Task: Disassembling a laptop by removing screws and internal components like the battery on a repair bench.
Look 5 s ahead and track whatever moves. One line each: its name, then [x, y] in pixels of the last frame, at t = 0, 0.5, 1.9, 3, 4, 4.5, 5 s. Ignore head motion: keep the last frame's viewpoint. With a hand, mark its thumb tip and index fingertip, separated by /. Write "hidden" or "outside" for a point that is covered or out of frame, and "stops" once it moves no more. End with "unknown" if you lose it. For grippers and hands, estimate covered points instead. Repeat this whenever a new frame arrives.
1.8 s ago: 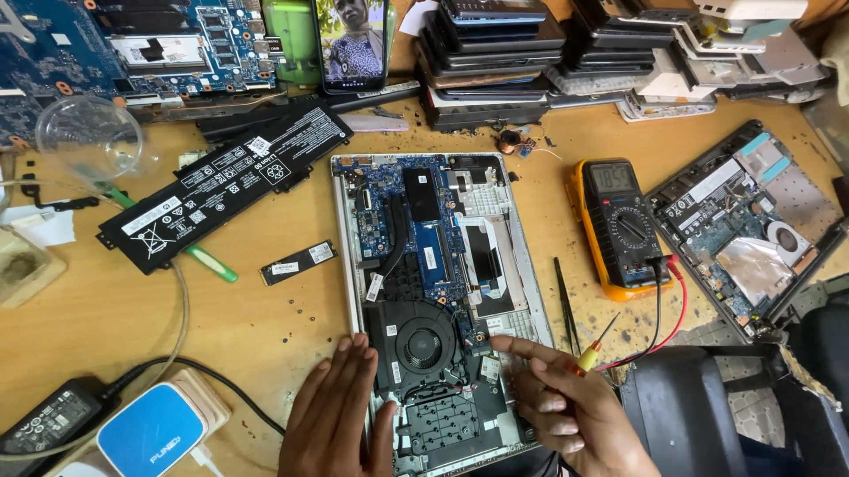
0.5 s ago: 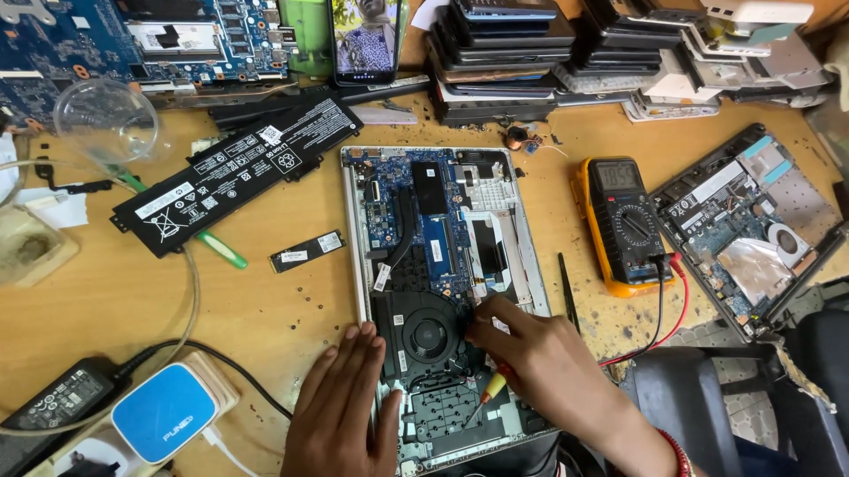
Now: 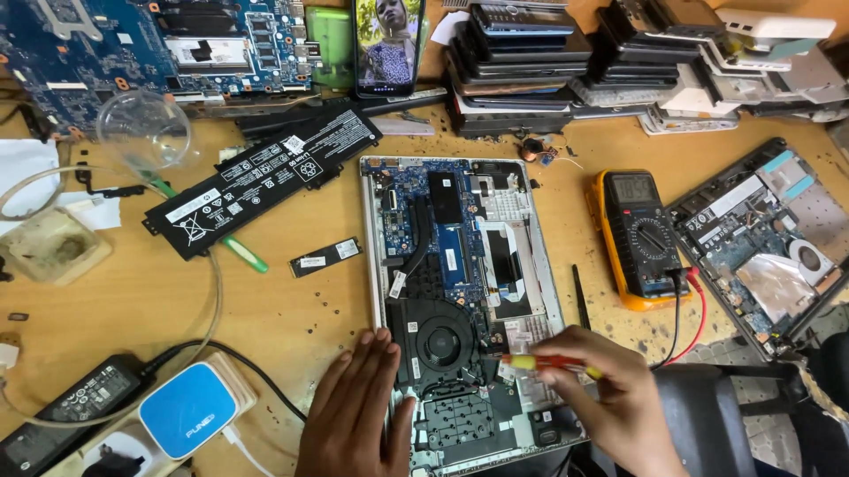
red and yellow screwdriver: [541, 362] [566, 373] [556, 378] [552, 380] [564, 376] [558, 371] [592, 397]
left hand: [417, 398]/[395, 349] [479, 399]/[469, 366] [469, 377]/[480, 346] [469, 372]/[480, 339] [470, 363]/[476, 349] [468, 372]/[481, 340] [506, 381]/[480, 379]
right hand: [538, 377]/[533, 354] [529, 370]/[545, 357] [517, 367]/[530, 370] [508, 372]/[518, 370] [522, 365]/[528, 366] [514, 371]/[520, 363] [562, 364]/[540, 358]

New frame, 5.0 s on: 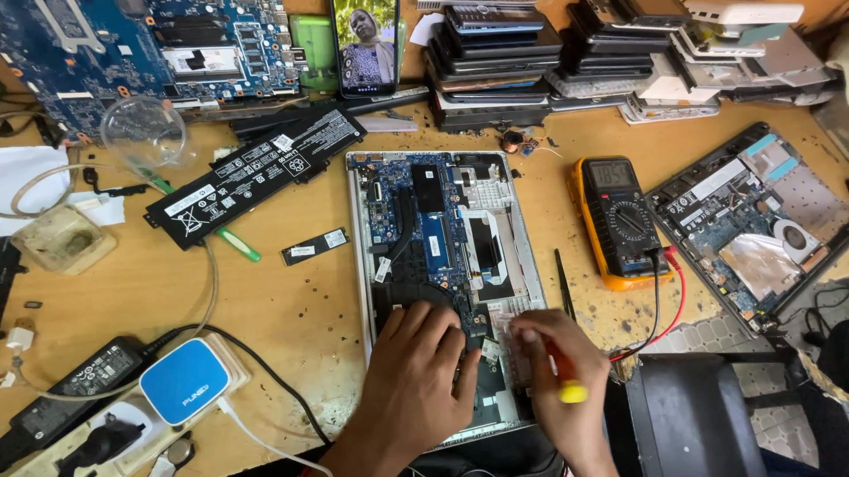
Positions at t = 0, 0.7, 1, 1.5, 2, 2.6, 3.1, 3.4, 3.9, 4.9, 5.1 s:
red and yellow screwdriver: [560, 362] [529, 362] [521, 355] [513, 362] [525, 327] [512, 337] [492, 337] [506, 321] [547, 350] [513, 352] [517, 346]
left hand: [479, 350]/[455, 350] [418, 321]/[408, 277] [419, 322]/[412, 277] [450, 324]/[440, 297] [450, 322]/[444, 294] [447, 326]/[446, 289] [446, 336]/[445, 288] [445, 336]/[447, 286] [438, 346]/[458, 296] [404, 322]/[380, 277] [403, 320]/[381, 276]
right hand: [532, 333]/[511, 327] [492, 348]/[487, 333] [484, 349]/[491, 329] [482, 343]/[488, 330] [488, 320]/[492, 303] [475, 329]/[470, 319] [477, 334]/[471, 326] [503, 323]/[480, 312] [531, 324]/[510, 314] [473, 347]/[491, 329] [479, 342]/[495, 333]

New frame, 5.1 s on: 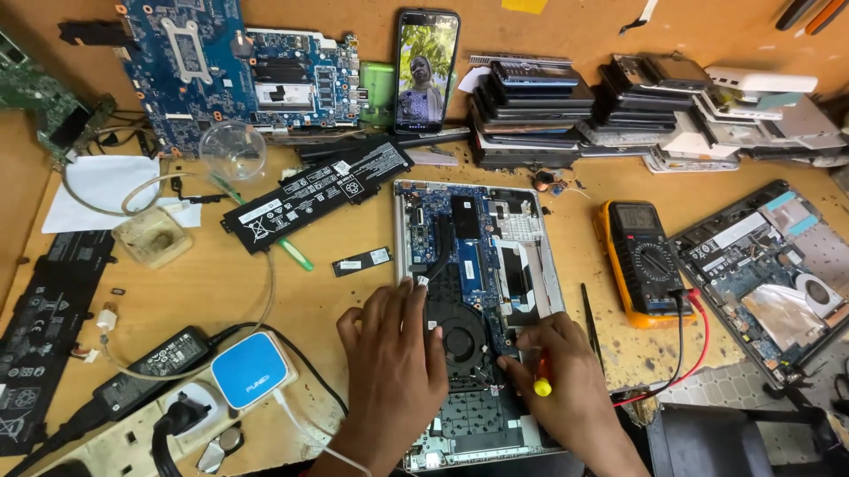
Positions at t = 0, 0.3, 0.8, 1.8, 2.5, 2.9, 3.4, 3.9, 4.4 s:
red and yellow screwdriver: [543, 367] [546, 365] [503, 225] [429, 192] [415, 185] [409, 184] [415, 195] [406, 191] [422, 196]
left hand: [440, 330]/[422, 288] [439, 328]/[422, 281] [435, 327]/[427, 286] [431, 330]/[425, 299] stops
right hand: [506, 360]/[521, 353] [508, 360]/[521, 349] [479, 240]/[483, 228] [402, 201]/[422, 200] [411, 194]/[407, 194] [414, 193]/[407, 191] [399, 186]/[425, 207] [411, 203]/[389, 193] [405, 186]/[440, 206]

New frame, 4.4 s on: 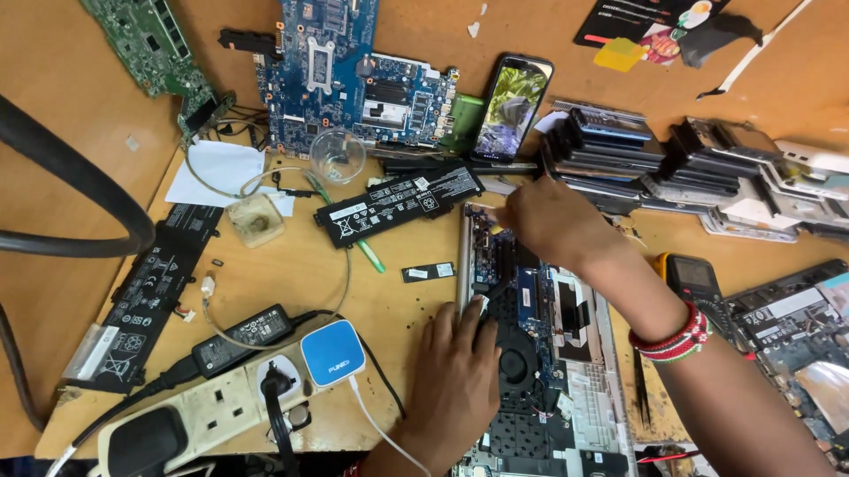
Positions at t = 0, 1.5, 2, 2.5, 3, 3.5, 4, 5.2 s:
red and yellow screwdriver: [504, 223] [497, 303] [627, 312] [629, 406] [638, 382] [625, 207] [590, 197] [586, 199]
left hand: [500, 352]/[492, 325] [465, 349]/[463, 313] [471, 354]/[463, 325] [498, 372]/[484, 355] [507, 390]/[481, 354] [493, 400]/[493, 345] stops
right hand: [491, 210]/[519, 234] [493, 313]/[484, 315] [633, 326]/[634, 299] [593, 404]/[569, 370] [607, 386]/[589, 353] [604, 219]/[609, 211] [577, 208]/[588, 193] [581, 205]/[586, 195]

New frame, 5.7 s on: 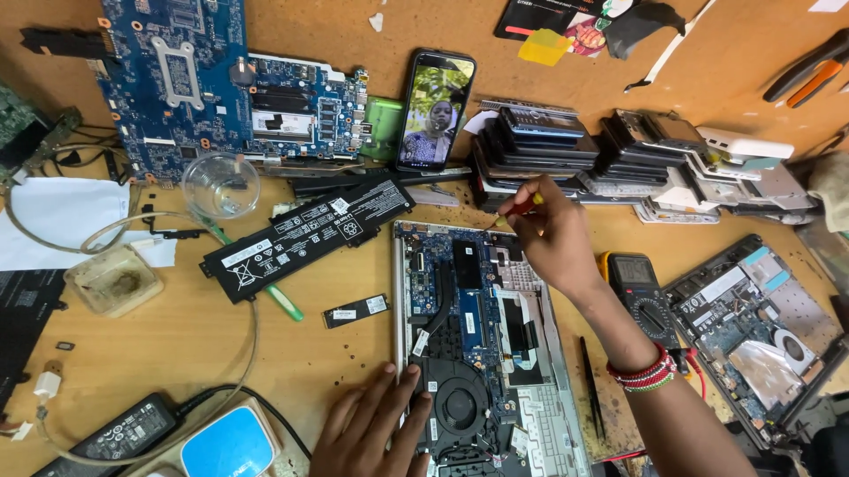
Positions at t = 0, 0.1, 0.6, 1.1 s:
red and yellow screwdriver: [517, 209] [517, 210] [514, 220] [488, 210]
right hand: [511, 217]/[517, 208] [512, 219]/[514, 211] [497, 211]/[495, 223] [474, 210]/[502, 220]

